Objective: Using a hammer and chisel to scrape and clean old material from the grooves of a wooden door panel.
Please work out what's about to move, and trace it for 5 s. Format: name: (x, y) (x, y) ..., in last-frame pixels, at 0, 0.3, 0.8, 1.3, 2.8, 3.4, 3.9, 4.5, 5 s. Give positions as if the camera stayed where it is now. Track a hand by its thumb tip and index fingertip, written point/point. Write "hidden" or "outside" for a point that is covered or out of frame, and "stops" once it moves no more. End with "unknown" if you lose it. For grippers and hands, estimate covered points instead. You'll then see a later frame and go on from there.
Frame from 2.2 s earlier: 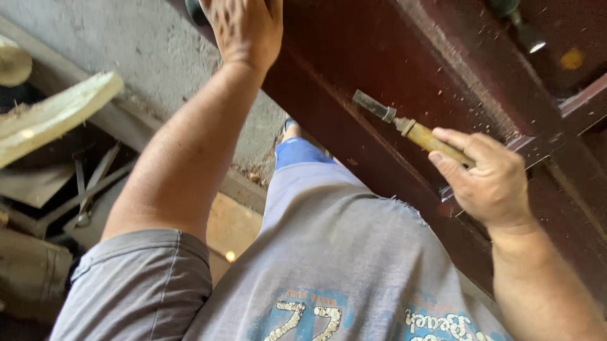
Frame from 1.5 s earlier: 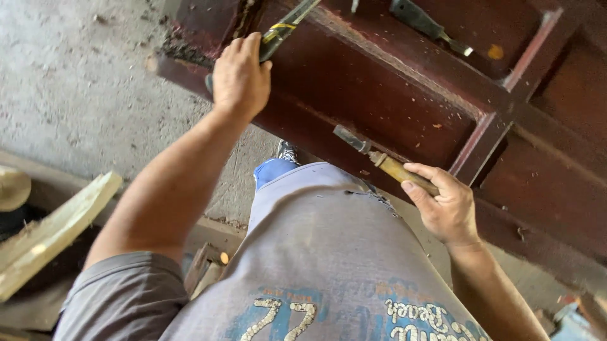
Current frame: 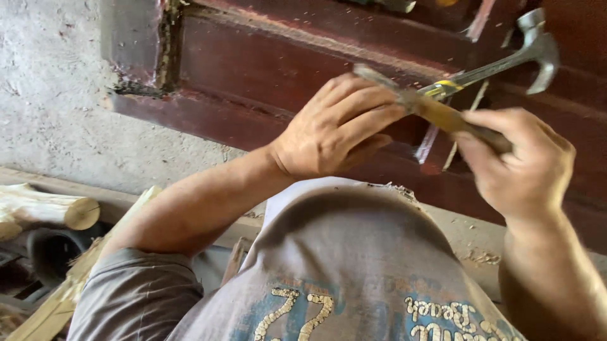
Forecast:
wooden-handled chisel: (432, 111) (335, 82) (249, 28) (279, 30) (279, 31) (310, 46) (322, 59) (317, 46) (293, 49)
claw hammer with black and yellow grip: (455, 84) (440, 80) stops
left hand: (389, 136)/(403, 108) (321, 97)/(329, 66) (260, 37)/(265, 38) (293, 31)/(291, 34) (295, 28)/(290, 37) (321, 53)/(319, 54) (336, 62)/(325, 65) (336, 47)/(328, 51) (316, 17)/(294, 38)
right hand: (456, 123)/(470, 113) (333, 106)/(361, 73) (446, 95)/(472, 76) (436, 84)/(464, 67) (444, 87)/(468, 72) (448, 93)/(473, 76) (447, 90)/(471, 73) (440, 86)/(464, 66) (442, 85)/(462, 68)

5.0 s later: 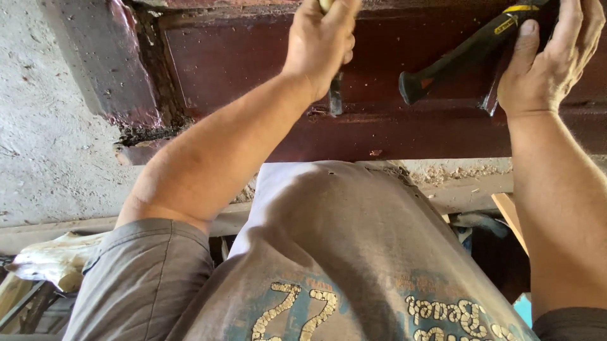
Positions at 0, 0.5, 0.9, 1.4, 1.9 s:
wooden-handled chisel: (331, 40) (340, 47) (317, 48) (337, 46) (347, 31)
left hand: outside/(327, 24) (370, 27)/(361, 35) outside/(320, 19) (370, 34)/(358, 44) (382, 10)/(356, 28)

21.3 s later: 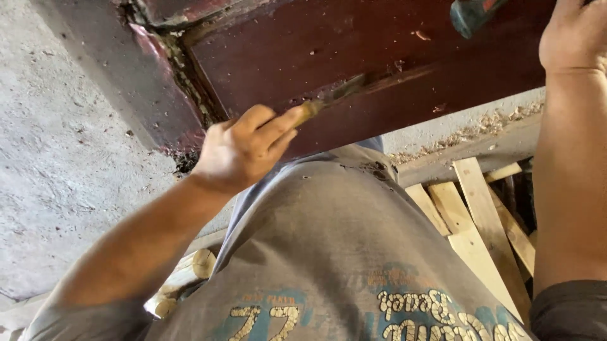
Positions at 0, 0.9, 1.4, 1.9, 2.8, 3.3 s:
wooden-handled chisel: (308, 110) (322, 113) (331, 111) (342, 112) (322, 136) (277, 180)
claw hammer with black and yellow grip: (477, 11) (477, 11) (477, 11) (477, 11) (477, 11) outside
left hand: (298, 128)/(301, 110) (307, 133)/(310, 111) (319, 134)/(323, 109) (333, 130)/(337, 105) (306, 161)/(298, 134) (272, 211)/(262, 194)

